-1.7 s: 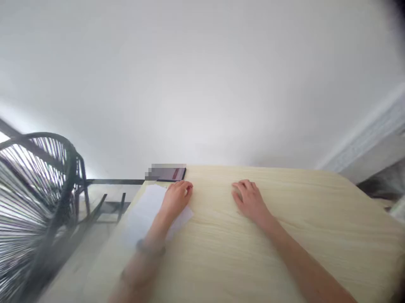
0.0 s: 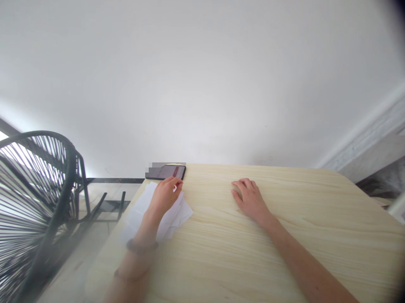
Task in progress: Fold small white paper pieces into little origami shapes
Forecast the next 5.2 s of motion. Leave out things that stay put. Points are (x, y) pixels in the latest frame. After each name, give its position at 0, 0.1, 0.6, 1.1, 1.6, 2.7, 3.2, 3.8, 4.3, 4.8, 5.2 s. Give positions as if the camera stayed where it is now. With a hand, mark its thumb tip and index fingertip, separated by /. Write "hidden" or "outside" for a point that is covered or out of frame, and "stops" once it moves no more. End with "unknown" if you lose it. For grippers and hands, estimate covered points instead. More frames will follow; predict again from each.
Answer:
small white paper piece: (168, 210) (168, 210) (168, 210) (168, 210) (168, 208) (220, 195) (225, 195) (230, 190) (230, 198) (229, 196) (230, 200)
left hand: (181, 185)/(184, 186) (183, 185)/(185, 186) (183, 186)/(184, 187) (180, 201)/(181, 191) (178, 199)/(177, 195) (207, 173)/(205, 172) (220, 184)/(212, 175) (222, 187)/(222, 184) (221, 186)/(224, 185) (224, 189)/(224, 185) (226, 191)/(225, 188)

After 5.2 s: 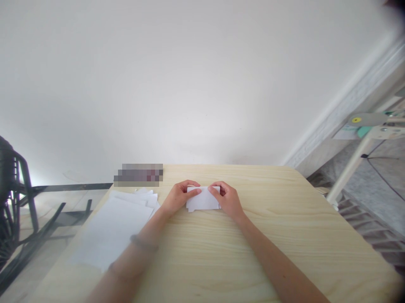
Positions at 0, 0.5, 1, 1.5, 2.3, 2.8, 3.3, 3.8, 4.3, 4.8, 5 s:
small white paper piece: (203, 199) (203, 200) (204, 200) (203, 199) (204, 202) (203, 209) (203, 203) (203, 199) (202, 204) (208, 201) (213, 200)
left hand: (200, 190)/(200, 187) (200, 189)/(200, 188) (200, 189)/(201, 188) (200, 189)/(200, 186) (200, 189)/(201, 191) (202, 193)/(203, 195) (201, 190)/(200, 190) (200, 187)/(199, 187) (203, 191)/(203, 193) stops
right hand: (211, 188)/(211, 188) (211, 189)/(211, 190) (211, 190)/(210, 190) (212, 190)/(211, 190) (211, 191)/(209, 191) (208, 195)/(206, 197) (219, 194)/(218, 197) (222, 186)/(213, 188) (209, 193)/(206, 194) (215, 189)/(213, 191) (219, 188)/(217, 190)

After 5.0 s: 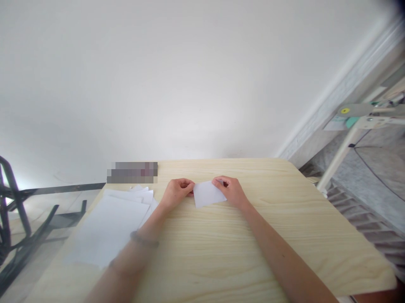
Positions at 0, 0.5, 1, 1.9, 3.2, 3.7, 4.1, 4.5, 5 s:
small white paper piece: (208, 194) (201, 197) (201, 195) (205, 194) stops
left hand: (196, 184)/(196, 188) (198, 185)/(199, 188) (196, 185)/(198, 187) (196, 184)/(199, 187) (198, 187)/(196, 184) (196, 183)/(195, 181) (199, 193)/(203, 185) stops
right hand: (215, 181)/(213, 183) (206, 185)/(204, 186) (214, 181)/(209, 186) (212, 183)/(209, 186) (214, 180)/(213, 185) (212, 183)/(217, 191) (211, 185)/(209, 183) (212, 187)/(204, 182) (212, 190)/(203, 185)

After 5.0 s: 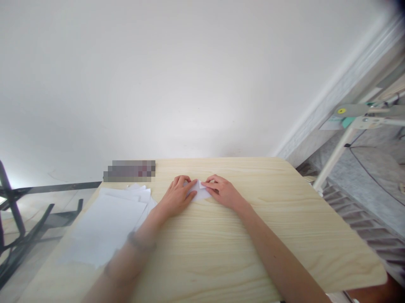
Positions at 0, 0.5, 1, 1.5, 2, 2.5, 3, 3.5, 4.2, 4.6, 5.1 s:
small white paper piece: (201, 191) (201, 191) (201, 192) (201, 193) (196, 198) (198, 199) (198, 204) (195, 202) (196, 203) (194, 207) (195, 202)
left hand: (195, 192)/(199, 181) (194, 192)/(198, 181) (194, 191)/(200, 181) (195, 189)/(199, 182) (193, 188)/(195, 182) (194, 185)/(197, 188) (198, 190)/(200, 194) (195, 189)/(195, 193) (197, 189)/(196, 196) (198, 192)/(195, 201) (195, 188)/(193, 197)
right hand: (209, 189)/(200, 184) (210, 189)/(200, 187) (211, 190)/(200, 188) (213, 191)/(204, 193) (206, 190)/(203, 187) (208, 190)/(207, 187) (203, 191)/(202, 195) (209, 193)/(208, 198) (209, 194)/(210, 199) (205, 195)/(204, 199) (211, 191)/(210, 197)

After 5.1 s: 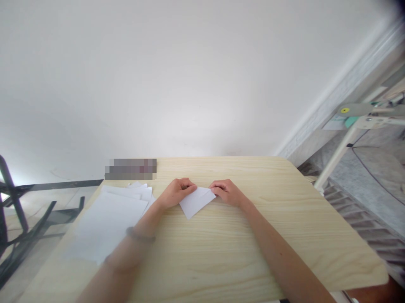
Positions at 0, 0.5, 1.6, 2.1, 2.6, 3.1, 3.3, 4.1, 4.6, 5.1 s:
small white paper piece: (197, 200) (198, 202) (198, 203) (198, 205) (200, 202) (198, 200) (204, 200) (204, 191) (204, 178) (206, 179)
left hand: (197, 186)/(195, 196) (197, 188)/(192, 198) (197, 188)/(195, 197) (199, 191)/(197, 197) (195, 188)/(194, 197) (195, 187)/(199, 188) (193, 188)/(200, 189) (196, 189)/(200, 188) (199, 192)/(203, 185) (200, 193)/(205, 185)
right hand: (213, 190)/(212, 196) (209, 191)/(211, 198) (210, 190)/(213, 197) (209, 192)/(211, 197) (212, 188)/(212, 194) (210, 189)/(210, 193) (212, 185)/(211, 187) (209, 189)/(206, 188) (211, 186)/(208, 188) (213, 189)/(211, 189)

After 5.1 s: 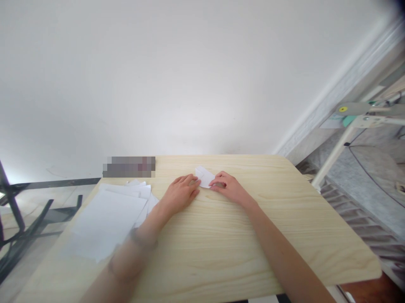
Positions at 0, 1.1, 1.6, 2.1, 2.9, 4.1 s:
right hand: (212, 187)/(209, 187) (212, 177)/(215, 181) (213, 181)/(215, 182) (213, 180)/(215, 183) (212, 180)/(215, 183) (213, 184)/(214, 178)

